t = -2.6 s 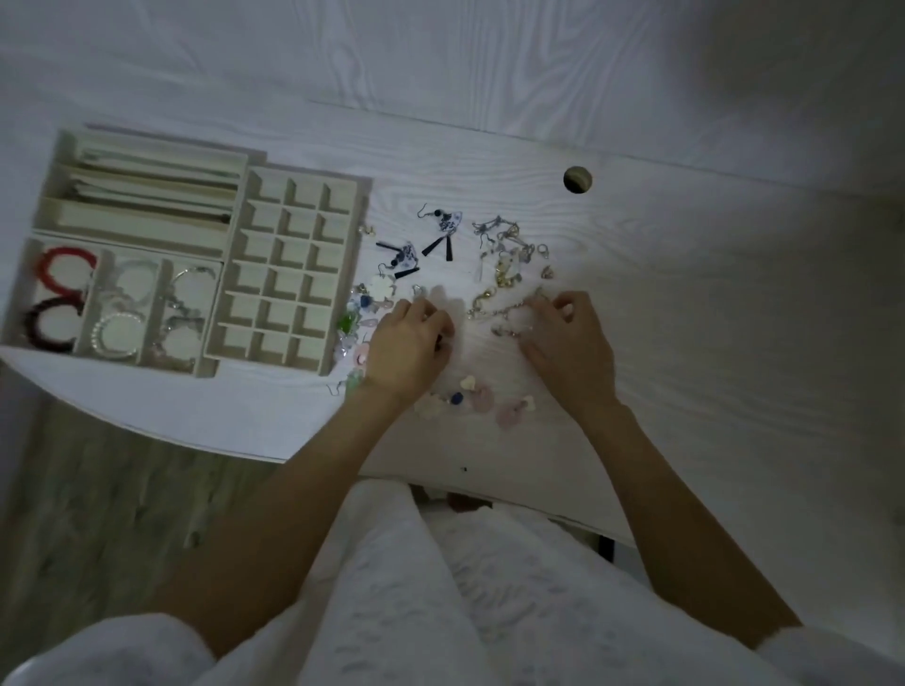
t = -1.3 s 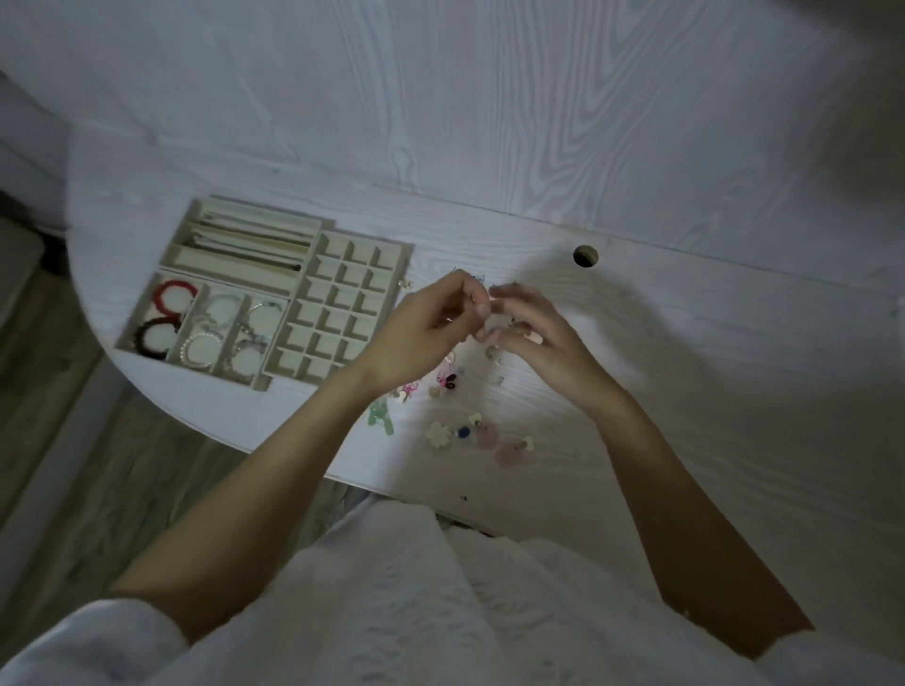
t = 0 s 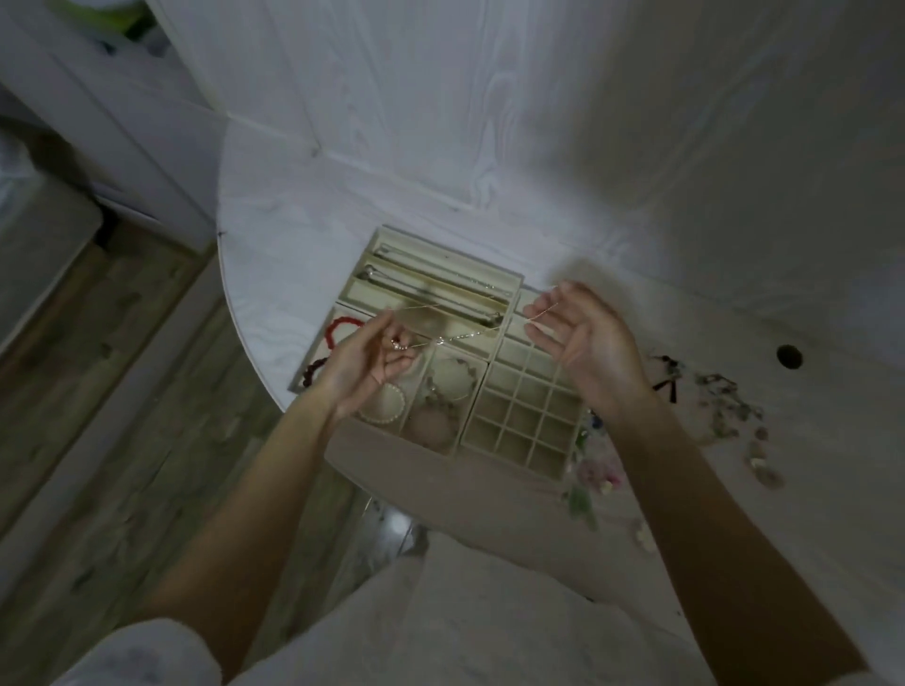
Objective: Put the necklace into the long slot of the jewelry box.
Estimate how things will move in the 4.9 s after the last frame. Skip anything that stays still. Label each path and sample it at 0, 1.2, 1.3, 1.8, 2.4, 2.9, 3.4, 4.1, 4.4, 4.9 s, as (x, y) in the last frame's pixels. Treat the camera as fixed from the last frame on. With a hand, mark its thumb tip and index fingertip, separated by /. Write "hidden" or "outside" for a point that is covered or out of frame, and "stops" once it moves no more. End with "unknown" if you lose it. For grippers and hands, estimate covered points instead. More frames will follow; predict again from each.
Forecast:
silver necklace with ornate links: (452, 338) (416, 316) stops
left hand: (394, 309)/(400, 330) (358, 297)/(358, 290) (358, 298)/(358, 289) (356, 297)/(361, 288) (353, 305)/(352, 301) (347, 301)/(343, 299) (340, 299)/(342, 299) (342, 293)/(342, 295) (338, 289)/(338, 290) (560, 392)/(564, 394)
right hand: (555, 284)/(550, 297) (490, 325)/(493, 326) (490, 324)/(494, 323) (494, 326)/(495, 332) (487, 345)/(485, 346) (499, 368)/(490, 359) (492, 369)/(487, 362) (497, 370)/(491, 361) (498, 372)/(488, 362) (655, 466)/(648, 458)

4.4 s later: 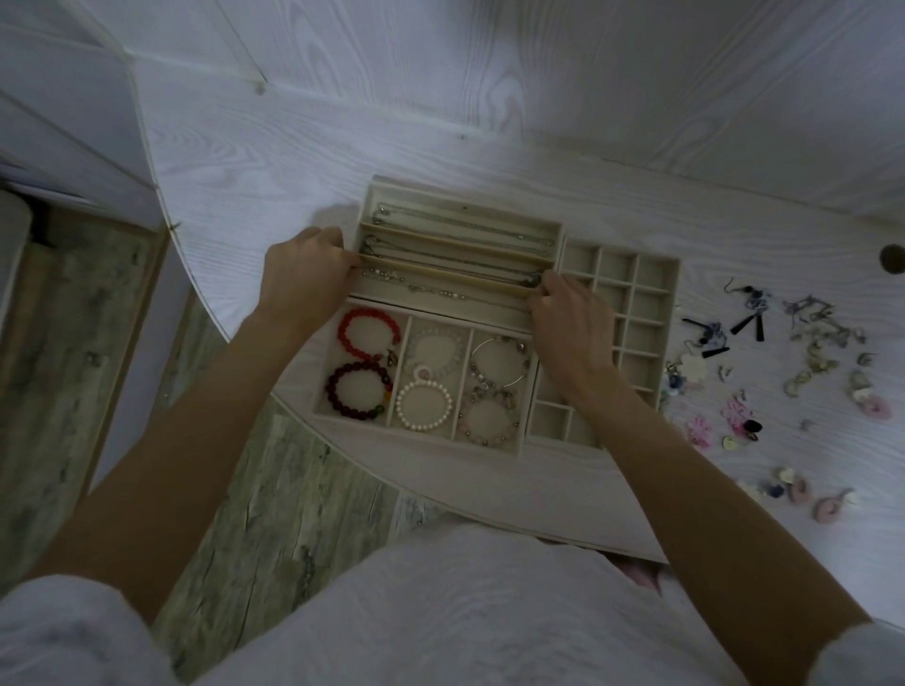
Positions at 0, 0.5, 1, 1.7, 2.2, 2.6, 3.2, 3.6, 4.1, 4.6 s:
thin plain silver necklace: (816, 313) (816, 313) (816, 313) (793, 322) outside outside (806, 424) (594, 374) (456, 302) (452, 292)
left hand: (340, 277)/(341, 279) (654, 377)/(654, 374) (740, 432)/(721, 404) (746, 416)/(725, 393) (844, 358)/(855, 309) (862, 379)/(869, 394) (701, 418)/(717, 428) (477, 391)/(483, 386) (359, 303)/(361, 294) (369, 286)/(366, 276)
right hand: (552, 344)/(542, 337) (762, 432)/(751, 423) (829, 427)/(804, 415) (809, 314)/(797, 316) outside outside (856, 412)/(842, 431) (690, 352)/(676, 349) (558, 308)/(548, 296) (533, 302)/(526, 300)

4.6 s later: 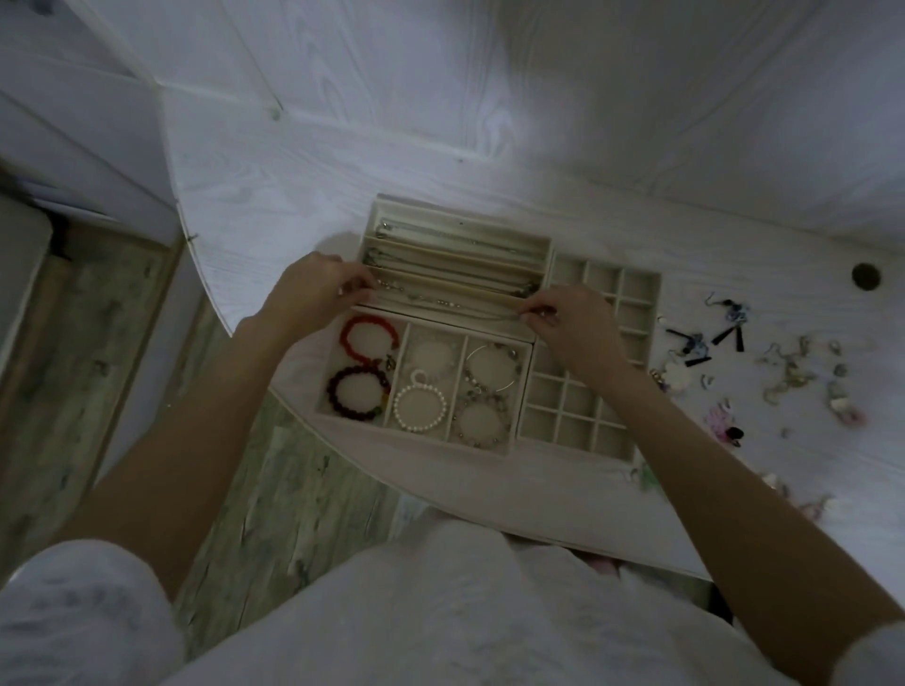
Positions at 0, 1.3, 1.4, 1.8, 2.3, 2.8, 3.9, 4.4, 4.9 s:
thin plain silver necklace: (448, 300) (440, 314) stops
left hand: (370, 294)/(368, 284) (348, 292)/(375, 293) (351, 294)/(370, 298) (343, 278)/(352, 278) (359, 302)/(362, 288) (354, 281)/(357, 280) (354, 282)/(355, 294) (366, 294)/(360, 295) (352, 306)/(359, 306)
right hand: (523, 310)/(517, 308) (517, 329)/(509, 334) (517, 330)/(510, 334) (524, 323)/(514, 324) (521, 324)/(516, 326) (519, 322)/(514, 328) (521, 328)/(511, 331) (514, 329)/(516, 326) (508, 336)/(509, 337)

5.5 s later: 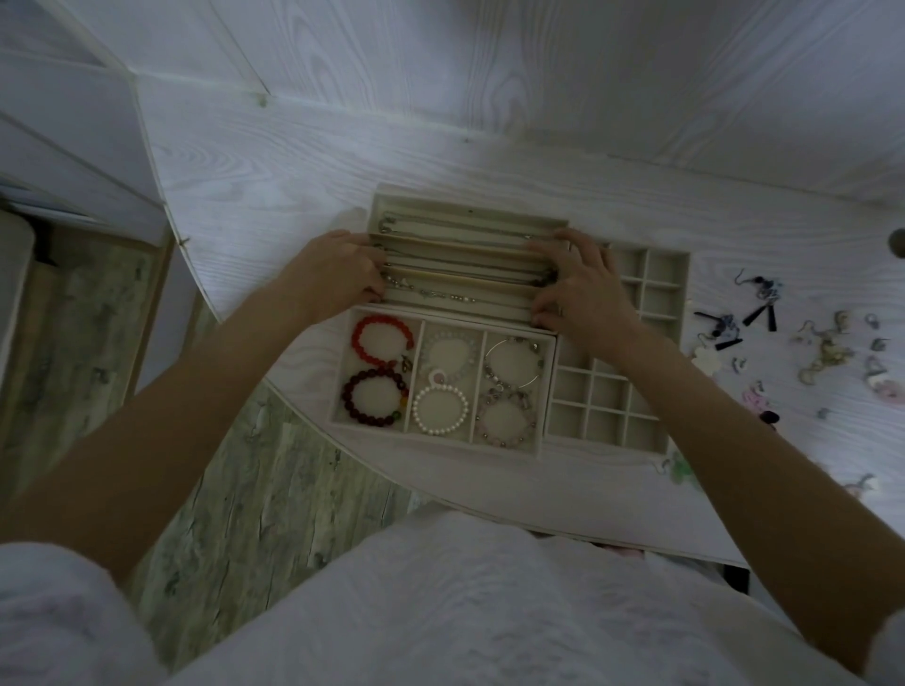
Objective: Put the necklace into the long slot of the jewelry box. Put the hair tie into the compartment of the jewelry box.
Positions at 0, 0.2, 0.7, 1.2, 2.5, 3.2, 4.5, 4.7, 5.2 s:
bright pink bow ornament: (754, 403) (754, 403) (754, 403) (754, 403) (656, 439) (563, 418) (551, 419) (551, 418) (558, 415)
left hand: (362, 306)/(368, 305) (377, 285)/(375, 288) (624, 390)/(618, 381) (760, 460)/(755, 416) (662, 452)/(659, 442) (555, 479)/(556, 446) (553, 477)/(560, 438) (558, 469)/(566, 438) (570, 481)/(567, 439)
right hand: (535, 329)/(536, 322) (540, 310)/(543, 305) (771, 402)/(759, 392) (814, 438)/(800, 404) (667, 445)/(675, 437) (607, 422)/(586, 414) (556, 410)/(560, 399) (557, 410)/(559, 398) (597, 419)/(573, 417)

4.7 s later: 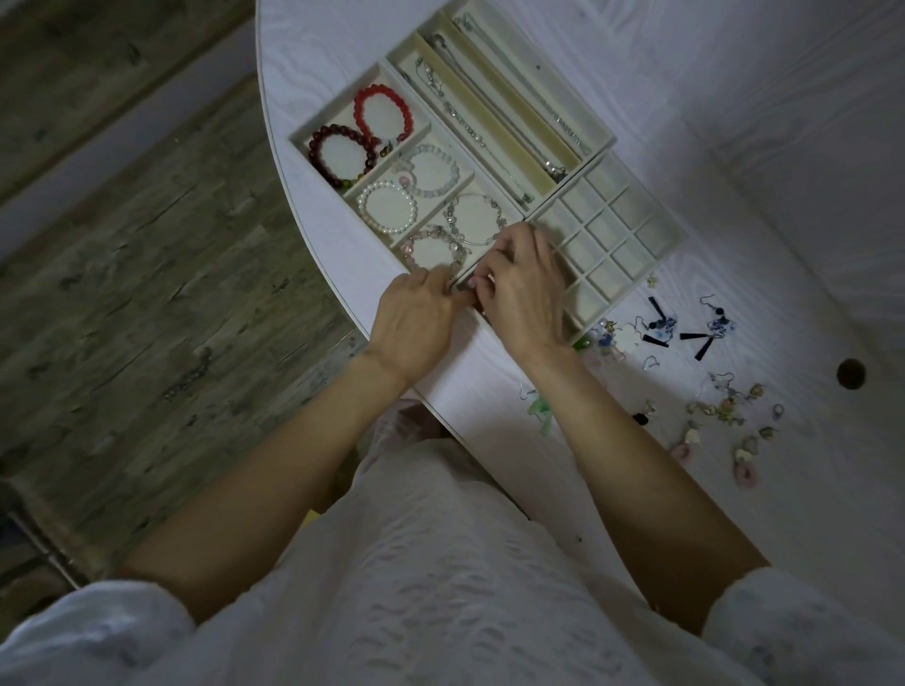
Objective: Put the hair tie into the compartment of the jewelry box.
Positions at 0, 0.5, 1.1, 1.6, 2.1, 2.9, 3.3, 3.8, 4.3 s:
bright pink bow ornament: (586, 393) (586, 393) (586, 393) (586, 393) (601, 390) (481, 297) stops
left hand: (442, 307)/(469, 308) (445, 335)/(469, 301) (499, 367)/(500, 340) (529, 381)/(521, 366) (526, 376)/(526, 362) (448, 299)/(447, 278) (431, 314)/(449, 294) (444, 290)/(464, 278) (471, 286)/(462, 284)
right hand: (479, 282)/(488, 270) (504, 296)/(488, 293) (630, 380)/(605, 365) (648, 437)/(651, 413) (603, 389)/(606, 375) (517, 314)/(509, 305) (503, 317)/(497, 310) stops

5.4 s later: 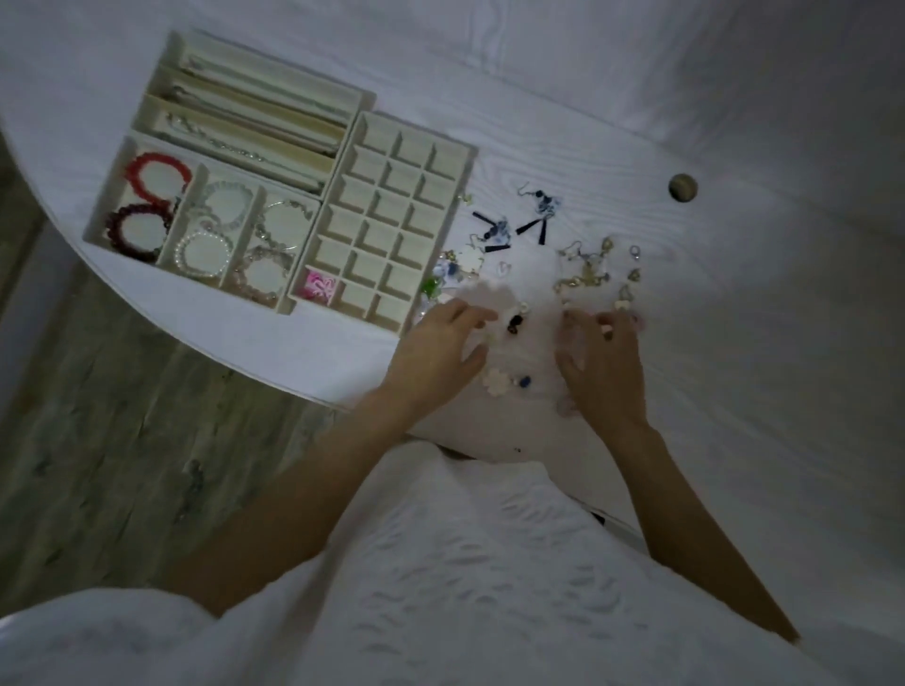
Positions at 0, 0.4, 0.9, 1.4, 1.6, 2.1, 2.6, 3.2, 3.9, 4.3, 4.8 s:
pale pink ring ornament with white heart: hidden hidden (562, 328) (509, 306) (394, 307) (347, 298) (348, 297) (356, 306) (357, 306) (352, 301) (352, 301)
pale pink ring ornament with white flower: (632, 317) (632, 317) (632, 317) (632, 317) (632, 317) (632, 317) (632, 317) (632, 317) (632, 317) (632, 317) (620, 331)
left hand: (481, 345)/(487, 317) (553, 352)/(538, 329) (532, 322)/(532, 295) (505, 314)/(502, 302) (385, 309)/(375, 297) (301, 323)/(310, 300) (341, 331)/(349, 308) (337, 325)/(338, 314) (333, 325)/(338, 311) (440, 332)/(446, 321) (611, 325)/(603, 313)
right hand: (566, 349)/(572, 318) (605, 326)/(595, 303) (558, 325)/(560, 306) (511, 306)/(520, 294) (403, 310)/(404, 301) (391, 287)/(380, 279) (366, 297)/(356, 285) (368, 293)/(359, 289) (371, 299)/(354, 287) (514, 312)/(496, 307) (630, 325)/(632, 327)

